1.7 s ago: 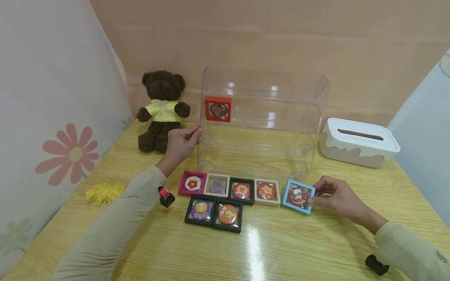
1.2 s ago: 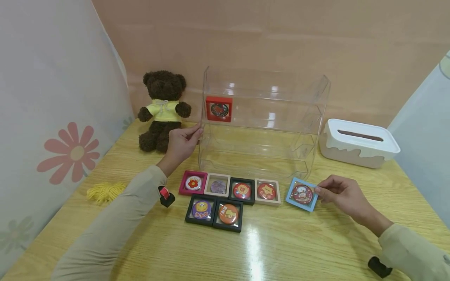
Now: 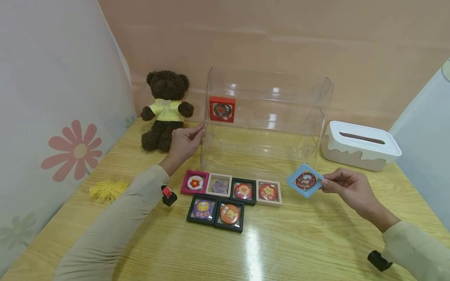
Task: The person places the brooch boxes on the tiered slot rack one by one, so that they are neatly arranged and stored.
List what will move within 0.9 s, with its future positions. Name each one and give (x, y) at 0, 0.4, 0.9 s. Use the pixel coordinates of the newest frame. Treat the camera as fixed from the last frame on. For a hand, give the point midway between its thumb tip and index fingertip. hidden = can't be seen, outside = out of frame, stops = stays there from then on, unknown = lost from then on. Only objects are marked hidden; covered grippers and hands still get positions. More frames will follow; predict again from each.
light blue brooch box: (305, 180) (304, 171) (301, 154)
right hand: (330, 183) (329, 173) (327, 158)

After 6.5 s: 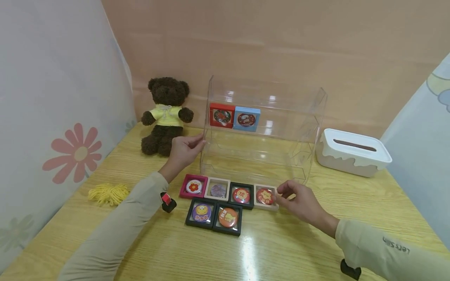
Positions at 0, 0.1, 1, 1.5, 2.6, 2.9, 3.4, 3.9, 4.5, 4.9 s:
beige box with red star brooch: (266, 197) (266, 197) (267, 198) (269, 198) (276, 191) (278, 184) (283, 167) (287, 146) (286, 125) (284, 117)
right hand: (280, 199) (280, 200) (279, 200) (281, 202) (293, 191) (296, 184) (303, 169) (308, 147) (307, 127) (304, 118)

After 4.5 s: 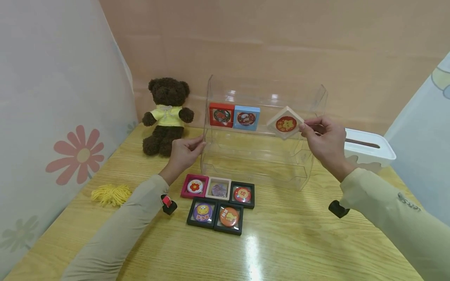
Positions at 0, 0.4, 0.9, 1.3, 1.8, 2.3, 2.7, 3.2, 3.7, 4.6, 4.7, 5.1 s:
beige box with red star brooch: (286, 123) (283, 116) (280, 111) (274, 119) stops
right hand: (307, 125) (304, 116) (298, 107) (290, 113) (287, 113) (289, 119) (270, 165) (258, 195) stops

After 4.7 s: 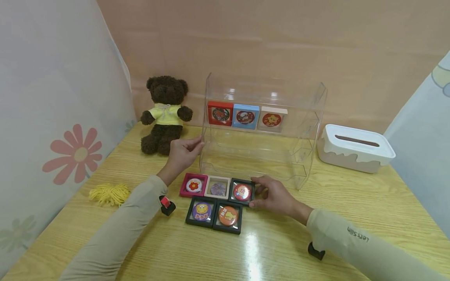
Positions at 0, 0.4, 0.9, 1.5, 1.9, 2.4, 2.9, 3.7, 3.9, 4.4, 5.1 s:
black box with red brooch: (242, 192) (244, 190) (244, 190) (249, 188) (255, 186) (268, 175) (276, 164) (301, 128) (307, 118) (313, 109) (307, 109)
right hand: (253, 194) (254, 194) (257, 188) (265, 190) (273, 186) (286, 173) (295, 161) (323, 123) (331, 112) (338, 101) (328, 101)

